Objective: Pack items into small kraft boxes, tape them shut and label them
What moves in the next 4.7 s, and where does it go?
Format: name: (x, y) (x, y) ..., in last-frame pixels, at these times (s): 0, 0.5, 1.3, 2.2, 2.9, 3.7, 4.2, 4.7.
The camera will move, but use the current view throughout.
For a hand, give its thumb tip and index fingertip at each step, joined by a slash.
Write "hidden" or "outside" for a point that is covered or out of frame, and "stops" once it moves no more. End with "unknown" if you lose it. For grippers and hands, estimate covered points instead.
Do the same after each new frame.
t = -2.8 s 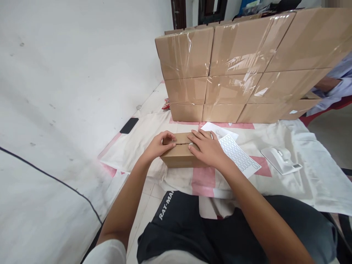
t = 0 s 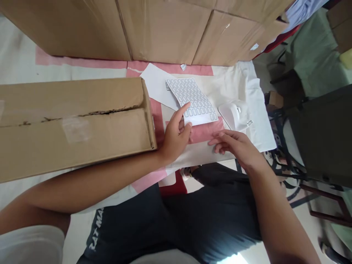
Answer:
sheet of blue-bordered labels: (191, 101) (190, 110) (196, 109) (196, 110) (193, 110) (191, 109) (182, 104) (182, 104)
small blue-bordered label sticker: hidden hidden hidden hidden hidden hidden (216, 133) (192, 133)
left hand: (193, 122)/(191, 104) (203, 141)/(209, 132) (213, 140)/(226, 117) (216, 136)/(215, 135) (212, 130)/(214, 132) (212, 129)/(211, 132) (213, 134)/(215, 132) unknown
right hand: (217, 132)/(213, 137) (221, 112)/(218, 122) (215, 144)/(209, 148) (220, 140)/(215, 148) (219, 137)/(215, 142) (224, 111)/(220, 114) (215, 128)/(214, 139) (186, 119)/(187, 123)

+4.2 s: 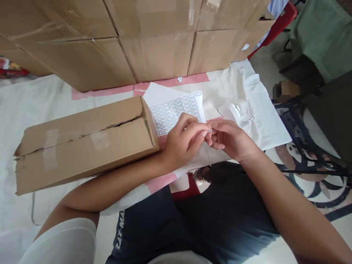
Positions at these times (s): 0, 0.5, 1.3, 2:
small kraft box with two tape patches: (85, 143) (85, 143) (99, 143) (99, 143)
small blue-bordered label sticker: (210, 131) (189, 134) (158, 139) (151, 141)
right hand: (209, 127)/(210, 137) (183, 123)/(185, 126) (160, 139)/(164, 139) (152, 141)/(157, 138)

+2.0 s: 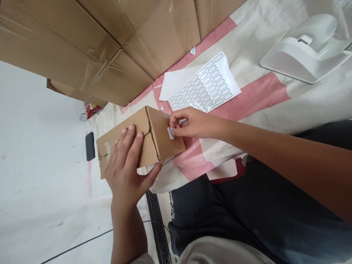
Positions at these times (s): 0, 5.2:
left hand: (160, 157)/(143, 132) (35, 212)/outside
right hand: (173, 133)/(176, 129) (177, 179)/(151, 155)

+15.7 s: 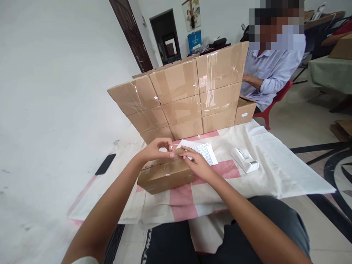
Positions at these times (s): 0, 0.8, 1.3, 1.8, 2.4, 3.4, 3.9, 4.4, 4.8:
small kraft box with glossy tape: (165, 174) (167, 175) (166, 175) (171, 166) (174, 168) (177, 163) (167, 164) (153, 165) (153, 165)
sheet of blue-bordered labels: (202, 153) (202, 153) (202, 153) (202, 153) (202, 153) (202, 153) (202, 153) (202, 153) (193, 156)
left hand: (177, 156)/(168, 152) (181, 163)/(175, 158) (182, 161)/(173, 153) (182, 153)/(177, 152) (181, 152)/(179, 152) unknown
right hand: (185, 157)/(178, 158) (185, 158)/(178, 159) (185, 158)/(178, 158) (186, 159)/(180, 146) (186, 161)/(180, 149) (181, 170)/(182, 148) (193, 156)/(199, 142) (213, 148)/(212, 142) (210, 152)/(208, 144)

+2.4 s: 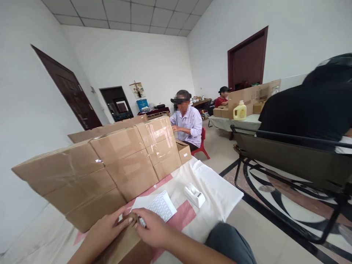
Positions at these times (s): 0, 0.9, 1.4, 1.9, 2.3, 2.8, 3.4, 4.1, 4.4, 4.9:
small kraft box with glossy tape: (124, 248) (129, 236) (111, 247) (82, 263) stops
sheet of blue-bordered labels: (159, 208) (159, 208) (159, 208) (159, 208) (149, 216) (146, 221) (145, 228) (149, 205) (155, 204) (156, 198)
right hand: (136, 227)/(128, 213) (130, 244)/(131, 211) (146, 215)/(151, 193) (168, 193)/(166, 187) (167, 199)/(163, 191) (167, 203)/(162, 199) (167, 221)/(162, 210) (167, 193)/(167, 195) (164, 196)/(161, 201) (169, 194)/(163, 178)

